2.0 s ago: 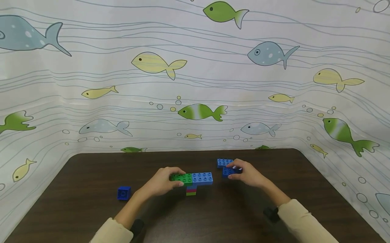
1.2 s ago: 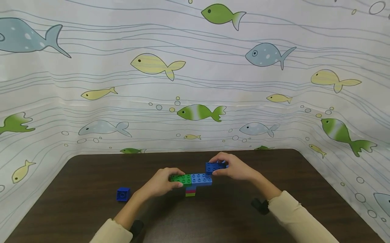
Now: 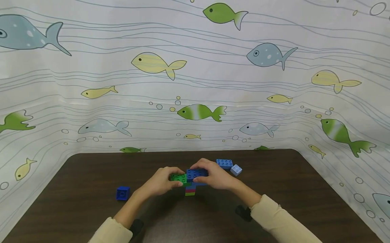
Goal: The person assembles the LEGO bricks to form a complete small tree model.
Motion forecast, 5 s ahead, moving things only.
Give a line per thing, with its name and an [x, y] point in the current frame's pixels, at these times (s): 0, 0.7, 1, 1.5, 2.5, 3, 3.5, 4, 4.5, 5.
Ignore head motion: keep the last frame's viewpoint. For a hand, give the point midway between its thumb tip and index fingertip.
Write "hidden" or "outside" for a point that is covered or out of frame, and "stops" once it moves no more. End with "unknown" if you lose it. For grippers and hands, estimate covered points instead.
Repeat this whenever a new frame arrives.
right hand: [188, 177] [188, 177] [188, 177] [188, 177] [199, 175] stops

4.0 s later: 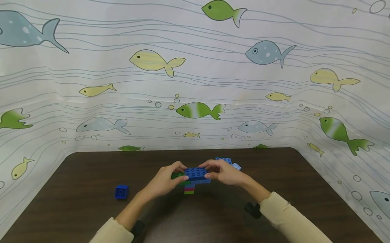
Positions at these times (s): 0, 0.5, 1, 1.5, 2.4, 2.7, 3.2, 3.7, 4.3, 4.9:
small dark blue square brick: [122, 192] [122, 192] [122, 192] [122, 192] [122, 192] [122, 192] [122, 192] [122, 192] [123, 192] [133, 184]
left hand: [184, 176] [184, 176] [184, 176] [184, 176] [183, 175] [167, 174] [134, 180] [123, 188] [123, 189] [130, 182]

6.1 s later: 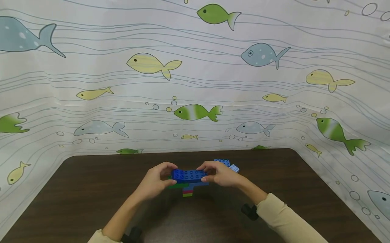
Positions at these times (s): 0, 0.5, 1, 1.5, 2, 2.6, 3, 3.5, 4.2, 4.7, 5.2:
right hand: [196, 177] [196, 177] [195, 176] [195, 176] [195, 177] [202, 170] [213, 164] [216, 162] [216, 165] [216, 170] [217, 170]

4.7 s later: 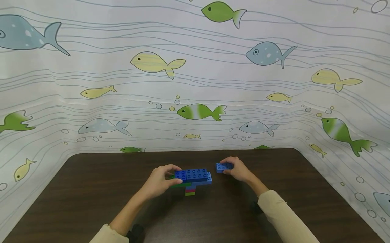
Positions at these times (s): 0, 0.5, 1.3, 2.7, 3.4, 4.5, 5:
long light blue brick: [224, 167] [224, 168] [218, 163] [191, 170] stops
right hand: [219, 169] [220, 170] [212, 164] [184, 173] [184, 174] [184, 172] [187, 169]

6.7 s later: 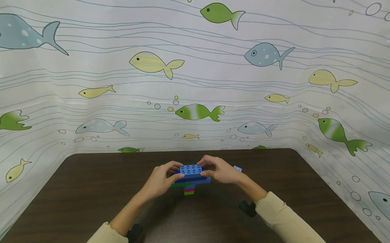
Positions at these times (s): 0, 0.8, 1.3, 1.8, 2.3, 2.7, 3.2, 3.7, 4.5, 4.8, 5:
small dark blue square brick: [177, 173] [177, 173] [178, 174] [178, 173] [178, 172] [178, 173] [178, 173] [179, 176] [180, 180] stops
small pale blue square brick: hidden hidden hidden [237, 173] [237, 171] [236, 171] [235, 170] [223, 165] [195, 165] [192, 166] [192, 166]
right hand: [195, 171] [196, 171] [200, 169] [228, 164] [235, 173] [234, 173] [233, 172] [221, 167] [192, 167] [188, 168] [188, 168]

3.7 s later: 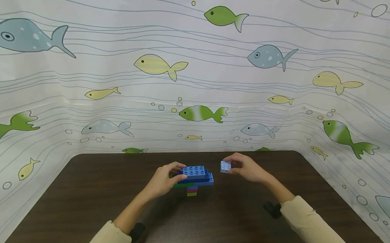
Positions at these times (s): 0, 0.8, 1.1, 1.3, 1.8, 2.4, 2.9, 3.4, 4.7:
small pale blue square brick: [225, 167] [197, 166] [194, 167] [194, 167] [194, 167] [194, 167] [194, 168] [194, 168] [194, 160]
right hand: [223, 168] [195, 168] [191, 169] [190, 169] [191, 169] [190, 170] [191, 169] [204, 178] [207, 180]

